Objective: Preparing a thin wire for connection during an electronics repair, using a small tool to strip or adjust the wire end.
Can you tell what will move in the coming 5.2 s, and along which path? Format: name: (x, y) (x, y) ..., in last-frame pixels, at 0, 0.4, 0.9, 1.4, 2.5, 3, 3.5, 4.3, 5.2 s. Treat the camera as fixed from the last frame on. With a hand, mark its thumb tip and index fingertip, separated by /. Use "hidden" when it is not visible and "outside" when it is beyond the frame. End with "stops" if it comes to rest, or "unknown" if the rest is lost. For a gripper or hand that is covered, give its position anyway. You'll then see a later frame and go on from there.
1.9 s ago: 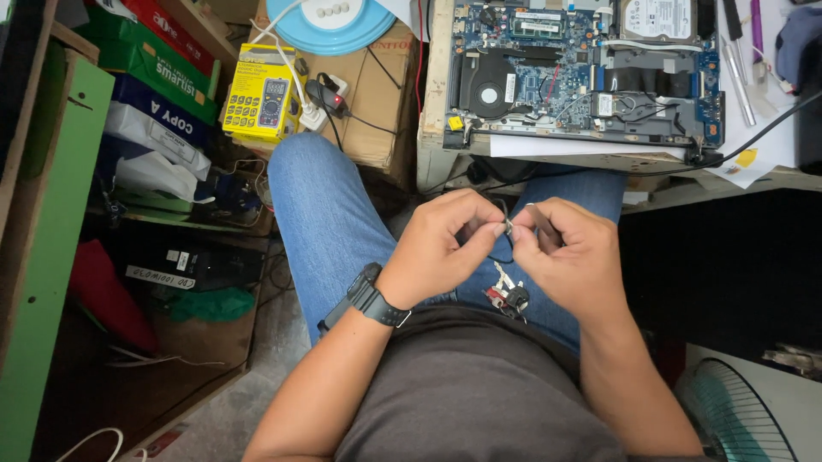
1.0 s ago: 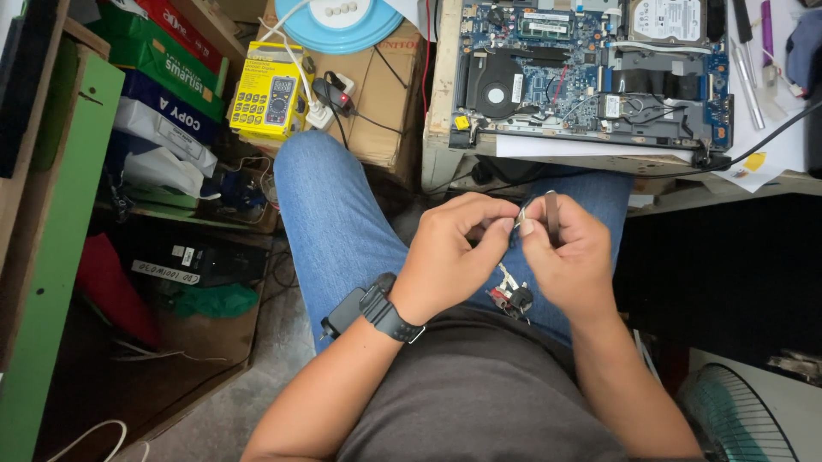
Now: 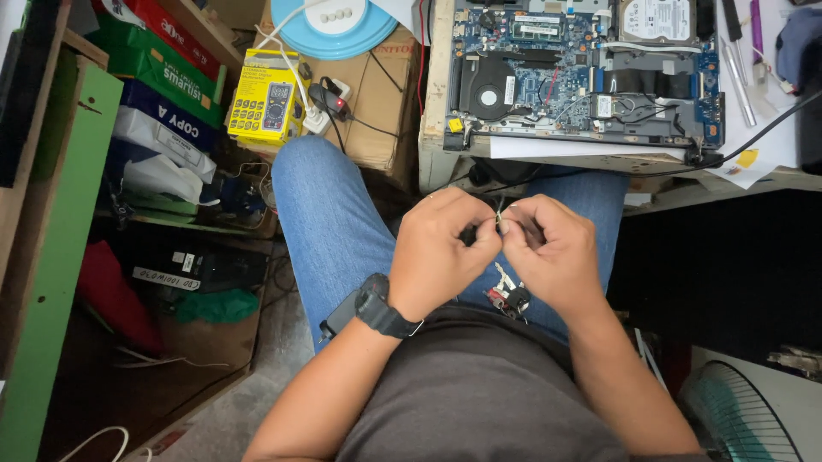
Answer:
metal tweezers: (532, 232) (533, 211) (533, 208) (520, 212) (517, 214) (514, 213) (523, 216) (516, 229) (529, 222)

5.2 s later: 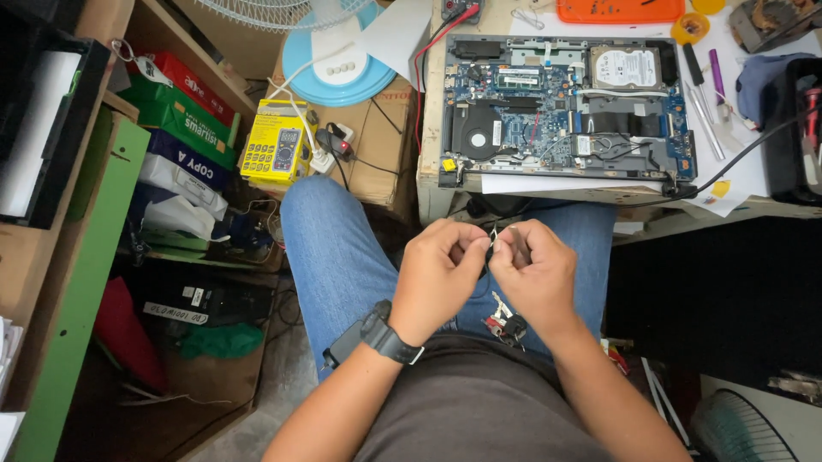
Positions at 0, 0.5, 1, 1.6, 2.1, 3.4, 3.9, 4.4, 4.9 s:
thin black cable with white wire end: (493, 237) (486, 241) (488, 242) (480, 243) (478, 248) (484, 240) (490, 241) (490, 240) (506, 226)
metal tweezers: (520, 250) (513, 257) (515, 256) (508, 260) (509, 243) (514, 256) (520, 228) (520, 233) (537, 223)
left hand: (481, 242)/(484, 239) (477, 244)/(481, 239) (471, 242)/(474, 237) (473, 247)/(479, 244) (465, 250)/(472, 252) (475, 241)/(477, 246) (482, 238)/(488, 245) (483, 231)/(489, 242) (500, 222)/(499, 230)
right hand: (505, 243)/(503, 244) (496, 248)/(493, 250) (499, 245)/(498, 249) (490, 249)/(488, 253) (490, 250)/(487, 253) (492, 248)/(491, 250) (494, 242)/(493, 243) (498, 242)/(495, 244) (515, 233)/(510, 235)

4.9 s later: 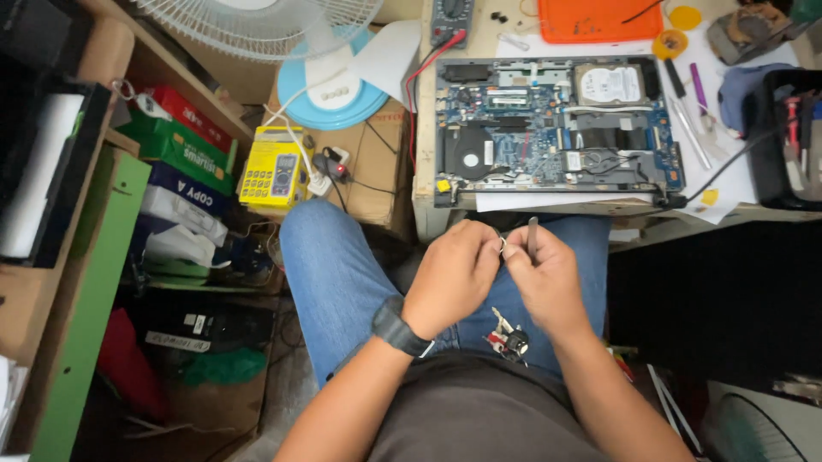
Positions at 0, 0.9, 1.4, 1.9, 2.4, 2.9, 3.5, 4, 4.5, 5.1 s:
thin black cable with white wire end: (501, 244) (416, 213) (452, 197) (488, 226) (508, 238) (515, 243) (504, 232) (501, 238) (510, 237) (548, 233)
metal tweezers: (532, 239) (539, 227) (540, 232) (561, 215) (746, 199) (697, 180) (688, 171) (680, 163) stops
left hand: (495, 241)/(495, 248) (406, 195)/(410, 203) (442, 191)/(448, 195) (485, 222)/(493, 232) (507, 239)/(502, 251) (514, 238)/(517, 249) (498, 229)/(507, 234) (497, 238)/(503, 240) (502, 240)/(508, 246) (546, 228)/(545, 242)
right hand: (510, 249)/(506, 252) (511, 231)/(509, 227) (514, 234)/(510, 229) (571, 220)/(550, 209) (742, 211)/(761, 203) (702, 174)/(702, 165) (686, 212)/(692, 204) (511, 236)/(505, 231) (520, 236)/(523, 243) (734, 191)/(728, 190)

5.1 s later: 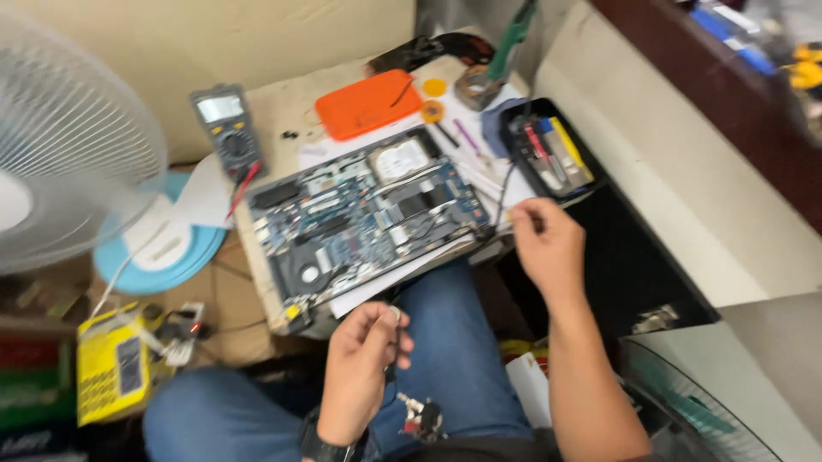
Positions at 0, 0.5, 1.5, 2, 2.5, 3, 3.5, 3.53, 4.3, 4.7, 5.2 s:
thin black cable with white wire end: (396, 316) (424, 315) (393, 322) (364, 343) (349, 364) (348, 367) (335, 383) (334, 383) (333, 385) stops
silver craft knife: (480, 178) (473, 169) (542, 227) (362, 303) (358, 338) (354, 340) (345, 348) (346, 347) (345, 357) (342, 366) (341, 368)
left hand: (392, 312)/(398, 324) (420, 309)/(425, 319) (389, 326)/(393, 333) (369, 365)/(367, 365) (349, 381)/(344, 377) (351, 387)/(347, 376) (332, 394)/(333, 391) (331, 394)/(333, 390) (327, 394)/(329, 386) (334, 400)/(337, 399) (342, 393)/(345, 392)
right hand: (517, 213)/(513, 212) (489, 181)/(488, 178) (545, 241)/(546, 237) (385, 330)/(375, 323) (366, 367)/(362, 354) (361, 372)/(355, 364) (351, 383)/(342, 373) (350, 381)/(343, 370) (342, 386)/(342, 372) (347, 385)/(347, 391) (343, 391)/(346, 391)

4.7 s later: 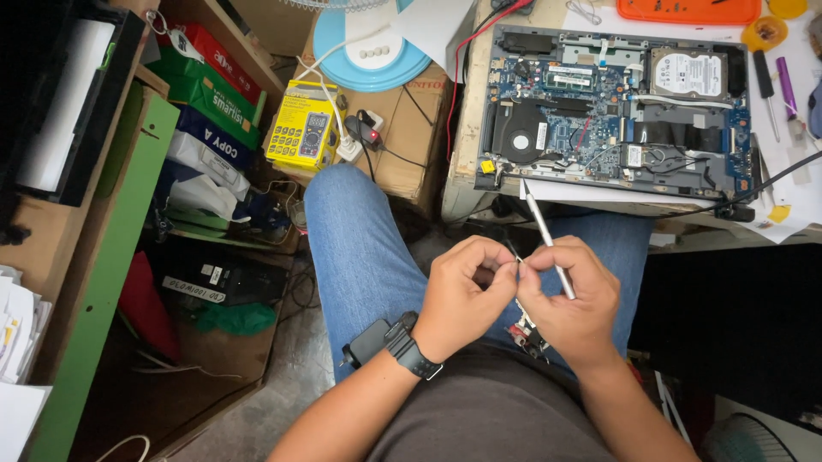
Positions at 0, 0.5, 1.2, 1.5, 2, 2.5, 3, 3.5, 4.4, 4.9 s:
thin black cable with white wire end: (518, 259) (515, 259) (506, 260) (490, 249) (486, 249) (492, 257) (501, 263) (510, 266) (510, 261) (500, 257)
silver craft knife: (547, 241) (547, 242) (548, 237) (554, 223) (533, 250) (515, 270) (551, 272) (546, 275) (546, 271) (557, 270)
left hand: (509, 266)/(513, 267) (510, 266)/(513, 267) (502, 264)/(507, 263) (488, 247)/(487, 248) (484, 249)/(481, 247) (493, 257)/(491, 254) (501, 261)/(501, 259) (508, 272)/(508, 266) (504, 269)/(507, 256) (493, 259)/(495, 259)
right hand: (528, 261)/(533, 266) (525, 263)/(534, 265) (534, 263)/(537, 258) (570, 252)/(583, 213) (541, 263)/(532, 245) (523, 273)/(518, 260) (525, 270)/(522, 256) (520, 268)/(519, 274) (523, 269)/(518, 273) (530, 259)/(523, 260)

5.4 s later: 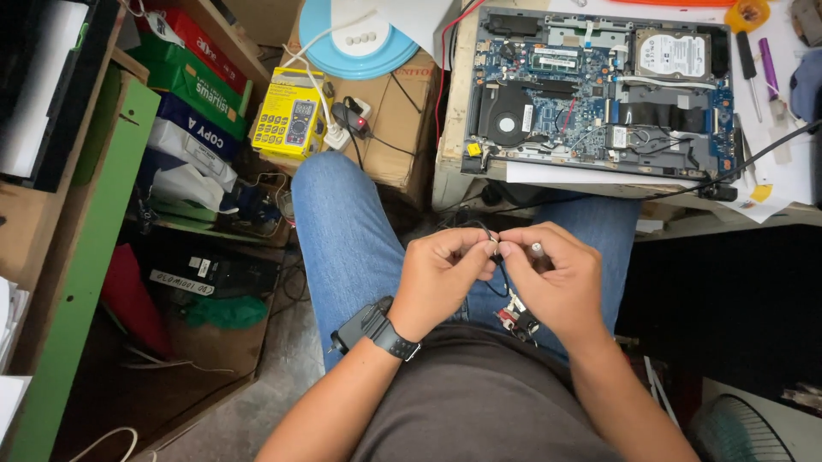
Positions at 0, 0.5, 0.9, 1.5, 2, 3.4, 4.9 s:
thin black cable with white wire end: (495, 243) (500, 245) (505, 245) (475, 229) (481, 239) (486, 246) (489, 249)
silver craft knife: (538, 252) (530, 248) (539, 247) (536, 223) (506, 246) (502, 253) (501, 254)
left hand: (491, 244)/(495, 239) (493, 247)/(498, 241) (496, 246)/(499, 250) (474, 226)/(481, 233) (482, 239)/(484, 241) (486, 245)/(491, 240) (491, 247)/(492, 244)
right hand: (507, 242)/(502, 240) (509, 248)/(505, 251) (515, 247)/(512, 251) (539, 230)/(530, 206) (514, 248)/(507, 235) (502, 255)/(496, 249) (505, 255)/(497, 249)

